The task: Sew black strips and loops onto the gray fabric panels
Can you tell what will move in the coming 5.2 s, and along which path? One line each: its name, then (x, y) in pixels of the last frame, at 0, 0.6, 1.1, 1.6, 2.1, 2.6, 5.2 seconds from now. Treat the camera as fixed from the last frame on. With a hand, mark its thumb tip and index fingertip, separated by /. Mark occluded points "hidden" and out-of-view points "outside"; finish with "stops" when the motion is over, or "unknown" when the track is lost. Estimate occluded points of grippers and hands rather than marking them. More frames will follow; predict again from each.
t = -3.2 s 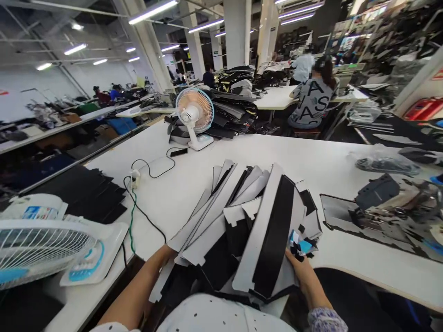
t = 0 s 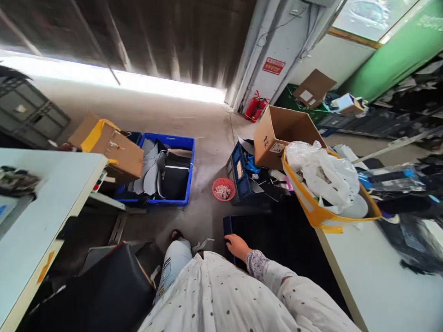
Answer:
bundle of dark gray fabric pieces tied with a white strip: (179, 158) (179, 158) (179, 158) (181, 156) (174, 147) (175, 168) (186, 171)
right hand: (227, 243)/(223, 237) (184, 188)/(186, 187) (182, 160)/(181, 157) (186, 161)/(185, 157) (187, 140)/(189, 141) (180, 159)/(186, 161) (190, 168)/(190, 170)

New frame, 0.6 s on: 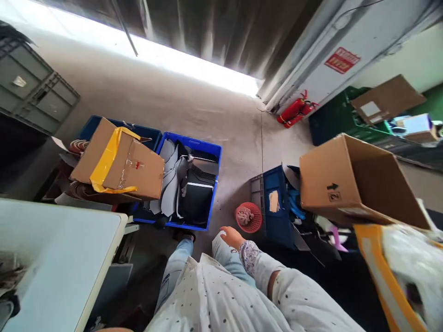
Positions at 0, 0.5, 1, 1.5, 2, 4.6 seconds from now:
bundle of dark gray fabric pieces tied with a white strip: (203, 169) (203, 169) (205, 166) (203, 163) (198, 183) (209, 185)
right hand: (219, 235)/(219, 230) (208, 177)/(207, 172) (211, 175)/(210, 170) (219, 155)/(220, 155) (205, 174)/(211, 175) (214, 184)/(214, 186)

